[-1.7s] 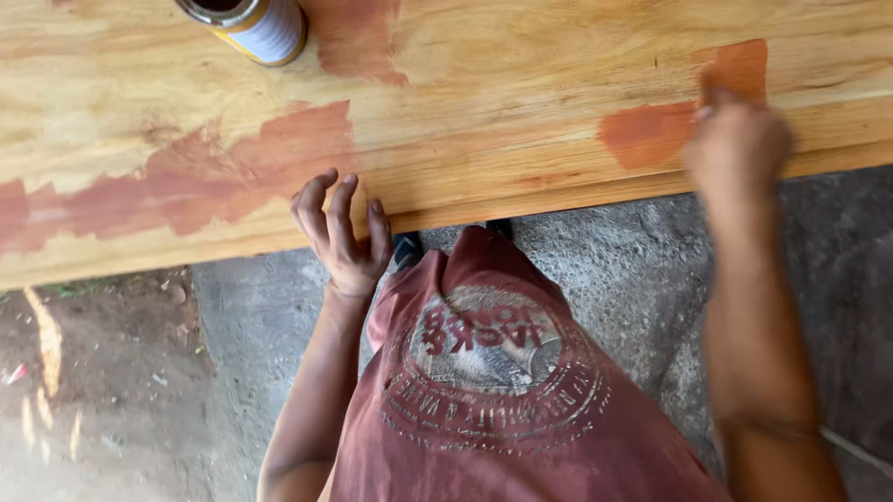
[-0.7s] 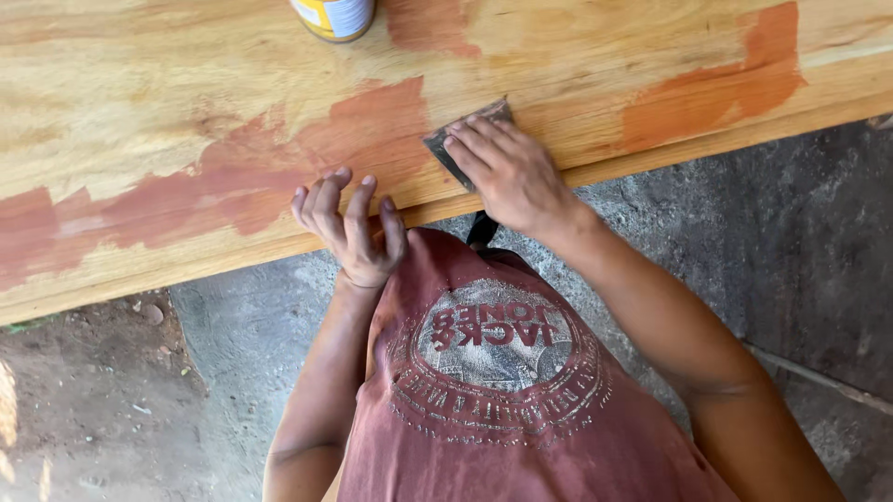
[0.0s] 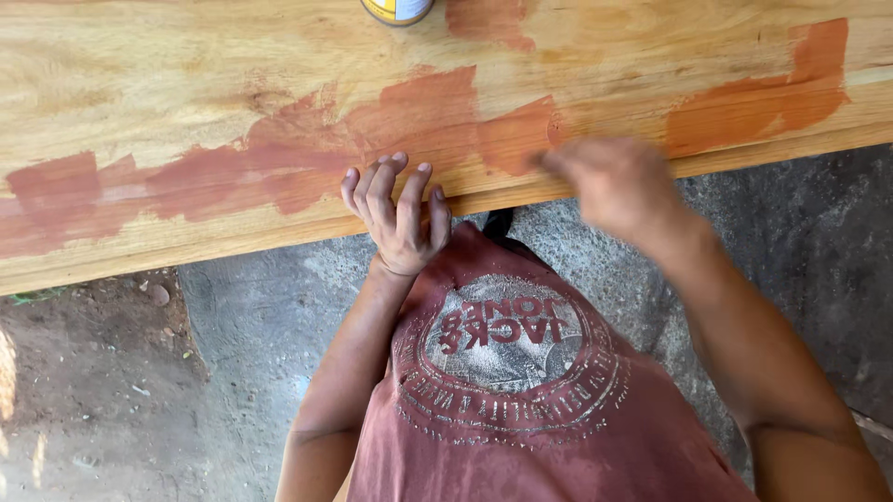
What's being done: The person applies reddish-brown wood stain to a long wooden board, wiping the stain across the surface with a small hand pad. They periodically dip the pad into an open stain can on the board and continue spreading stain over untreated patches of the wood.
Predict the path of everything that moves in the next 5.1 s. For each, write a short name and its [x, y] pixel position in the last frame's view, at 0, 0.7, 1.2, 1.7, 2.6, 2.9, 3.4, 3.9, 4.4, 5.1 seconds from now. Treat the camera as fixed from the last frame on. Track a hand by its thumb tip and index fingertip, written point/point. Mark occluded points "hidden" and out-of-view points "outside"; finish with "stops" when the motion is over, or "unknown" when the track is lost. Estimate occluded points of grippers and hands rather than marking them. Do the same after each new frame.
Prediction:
dark square scraper pad: [544, 162] [579, 174] [691, 127] [627, 117] [532, 154] [481, 139] [141, 198] outside [169, 97] [116, 138]
left hand: [433, 188]/[423, 166] [424, 191]/[419, 171] [422, 190]/[415, 170] [422, 186]/[416, 164] [383, 242]/[361, 222] [313, 248]/[283, 230] [58, 254]/outside outside outside [6, 197]/outside
right hand: [570, 154]/[545, 147] [599, 166]/[575, 164] [718, 133]/[696, 120] [632, 125]/[627, 117] [551, 152]/[546, 139] [490, 153]/[476, 133] [179, 208]/[141, 187] outside [166, 95]/[159, 92] [109, 84]/[95, 83]

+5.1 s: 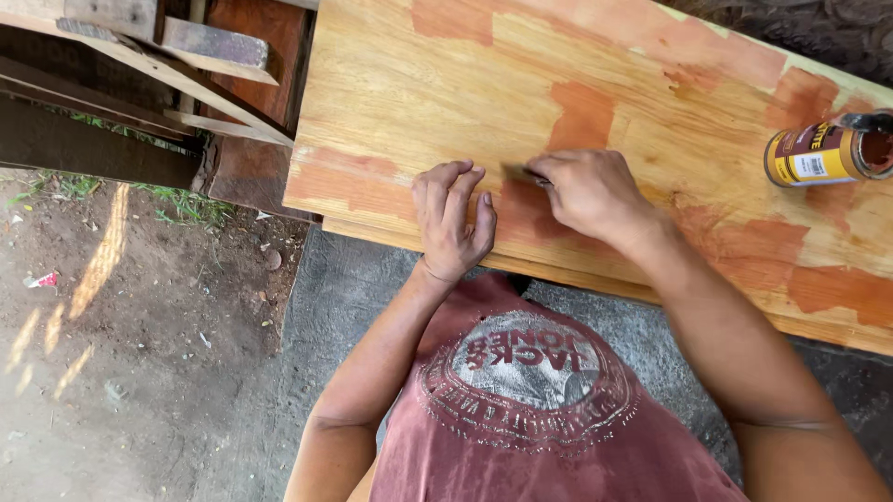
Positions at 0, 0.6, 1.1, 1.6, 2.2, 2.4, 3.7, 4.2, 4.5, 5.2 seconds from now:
dark square scraper pad: [523, 174] [519, 53] [494, 204] [516, 128] [421, 142] [492, 195] outside outside outside outside
open yellow-labeled stain can: [827, 151] [827, 151] [827, 151] [827, 151] [827, 151] [827, 151] [721, 108] [762, 144] outside outside
metal knife: [865, 123] [865, 123] [865, 123] [865, 123] hidden hidden [784, 63] [831, 110] outside outside
left hand: [483, 195]/[479, 170] [482, 192]/[476, 168] [487, 208]/[462, 177] [505, 240]/[468, 187] [497, 245]/[458, 192] [484, 247]/[446, 198] [719, 136]/[749, 34] [754, 170]/[787, 103] outside outside
right hand: [558, 143]/[540, 136] [535, 34]/[522, 28] [527, 190]/[505, 170] [534, 159]/[513, 152] [449, 144]/[440, 130] [526, 205]/[506, 182] outside outside outside outside

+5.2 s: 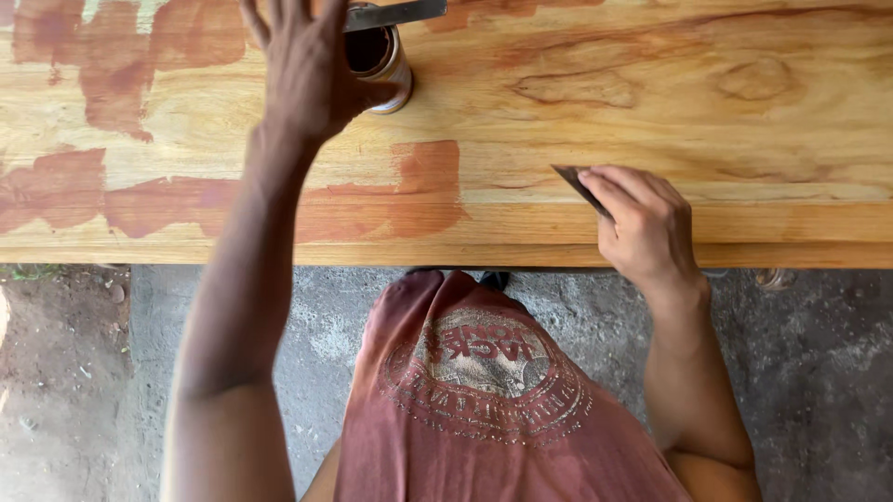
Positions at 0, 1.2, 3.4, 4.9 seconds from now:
dark square scraper pad: [580, 188] [515, 72] [541, 186] [613, 197]
metal knife: [388, 14] [355, 22] stops
left hand: [387, 80]/outside [308, 53]/[302, 41] [321, 54]/[308, 40] [309, 68]/[310, 53]
right hand: [608, 199]/[585, 173] [545, 96]/[525, 90] [548, 212]/[531, 205] [620, 217]/[621, 210]

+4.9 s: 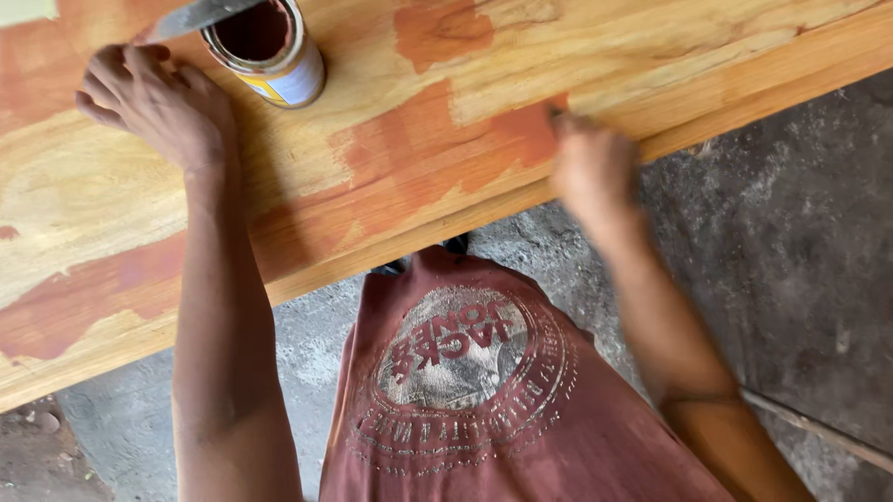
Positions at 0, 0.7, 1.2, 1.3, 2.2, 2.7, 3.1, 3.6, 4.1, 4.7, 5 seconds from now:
dark square scraper pad: [557, 117] [479, 73] [580, 117] [596, 146] [568, 161] [547, 133] [442, 195] [254, 258] [289, 231] [567, 115] [613, 80]
open yellow-labeled stain can: [272, 53] [272, 53] [272, 53] [272, 53] [272, 53] [272, 53] [272, 53] [267, 57] outside outside outside
metal knife: [198, 15] [198, 15] [198, 15] [198, 15] [198, 15] [198, 15] [198, 15] outside outside outside outside
left hand: [172, 82]/[166, 63] [166, 79]/[154, 53] [156, 90]/[144, 61] [152, 90]/[141, 62] [198, 159]/[189, 141] [486, 185]/[469, 146] [449, 203]/[436, 179] [248, 281]/[259, 293] [269, 255]/[271, 250] [554, 134]/[541, 117] [601, 95]/[588, 78]
right hand: [570, 134]/[568, 127] [487, 117]/[478, 118] [598, 136]/[577, 132] [618, 147]/[588, 143] [608, 147]/[590, 133] [579, 130]/[563, 118] [463, 184]/[457, 180] [278, 96]/outside outside outside [794, 6]/outside

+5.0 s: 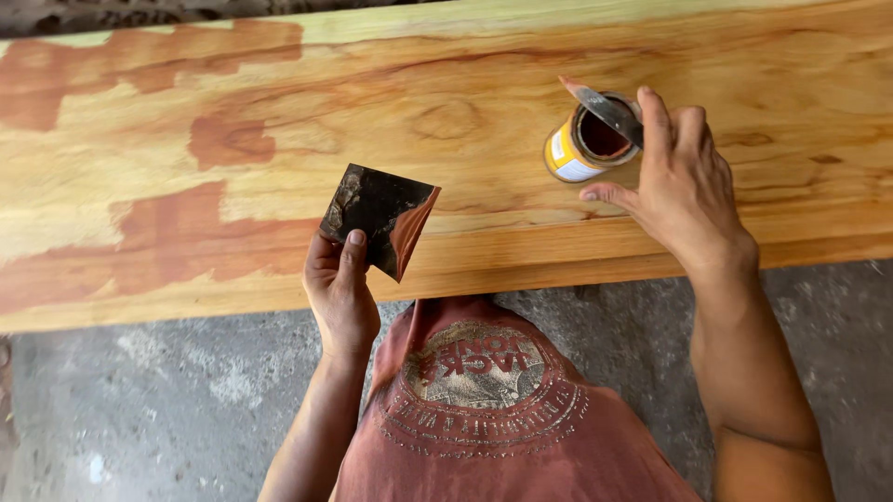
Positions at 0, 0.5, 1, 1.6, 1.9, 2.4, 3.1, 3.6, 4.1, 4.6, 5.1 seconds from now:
dark square scraper pad: [380, 220] [417, 186] [484, 168] [570, 131] [546, 138] [299, 227] [315, 256] [402, 226] [457, 12] outside [438, 253]
open yellow-labeled stain can: [589, 139] [589, 139] [589, 139] [589, 139] [589, 139] [593, 150] [222, 125] [200, 138] stops
metal knife: [608, 114] [669, 121] [693, 113] [659, 146] [607, 173] [613, 132] [201, 100] [174, 95] stops
left hand: [356, 232]/[357, 214] [398, 205]/[398, 193] [471, 185]/[472, 172] [545, 147]/[547, 135] [516, 159]/[515, 141] [299, 255]/[288, 239] [293, 280]/[304, 269] [383, 240]/[384, 220] [349, 243]/[325, 223] [354, 249]/[334, 231] [349, 254]/[330, 236]
right hand: [597, 194]/[653, 94] [695, 130]/[700, 124] [754, 106]/[761, 107] [725, 173]/[722, 154] [636, 204]/[631, 173] [602, 169]/[620, 113] [224, 145]/[164, 84] [410, 243]/[378, 193] [469, 23]/[454, 22] [475, 17]/[460, 14] [449, 238]/[429, 233]

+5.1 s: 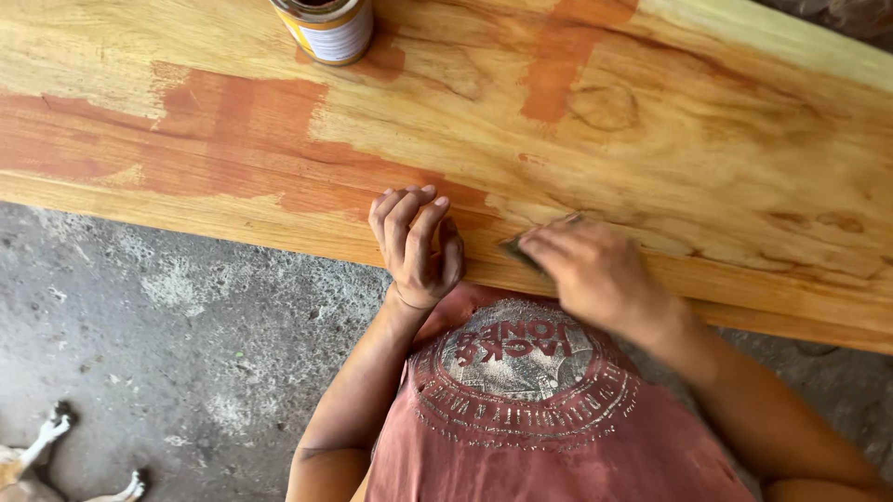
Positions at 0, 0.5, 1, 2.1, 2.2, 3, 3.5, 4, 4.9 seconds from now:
dark square scraper pad: [530, 245] [545, 230] [585, 207] [645, 267] [637, 218] [684, 239] [696, 271] [667, 286] [800, 286]
left hand: [442, 220]/[440, 198] [439, 223]/[441, 202] [444, 226]/[447, 208] [446, 225]/[451, 206] [447, 225]/[453, 206] [441, 223]/[444, 200] [440, 221]/[442, 199] [546, 249]/[560, 234] [581, 243]/[596, 226]
right hand: [548, 233]/[527, 220] [561, 225]/[539, 219] [595, 238]/[576, 223] [656, 269]/[631, 258] [648, 246]/[631, 237] [693, 267]/[673, 253] [718, 285]/[701, 272] [691, 294]/[676, 274] [818, 290]/[813, 274]

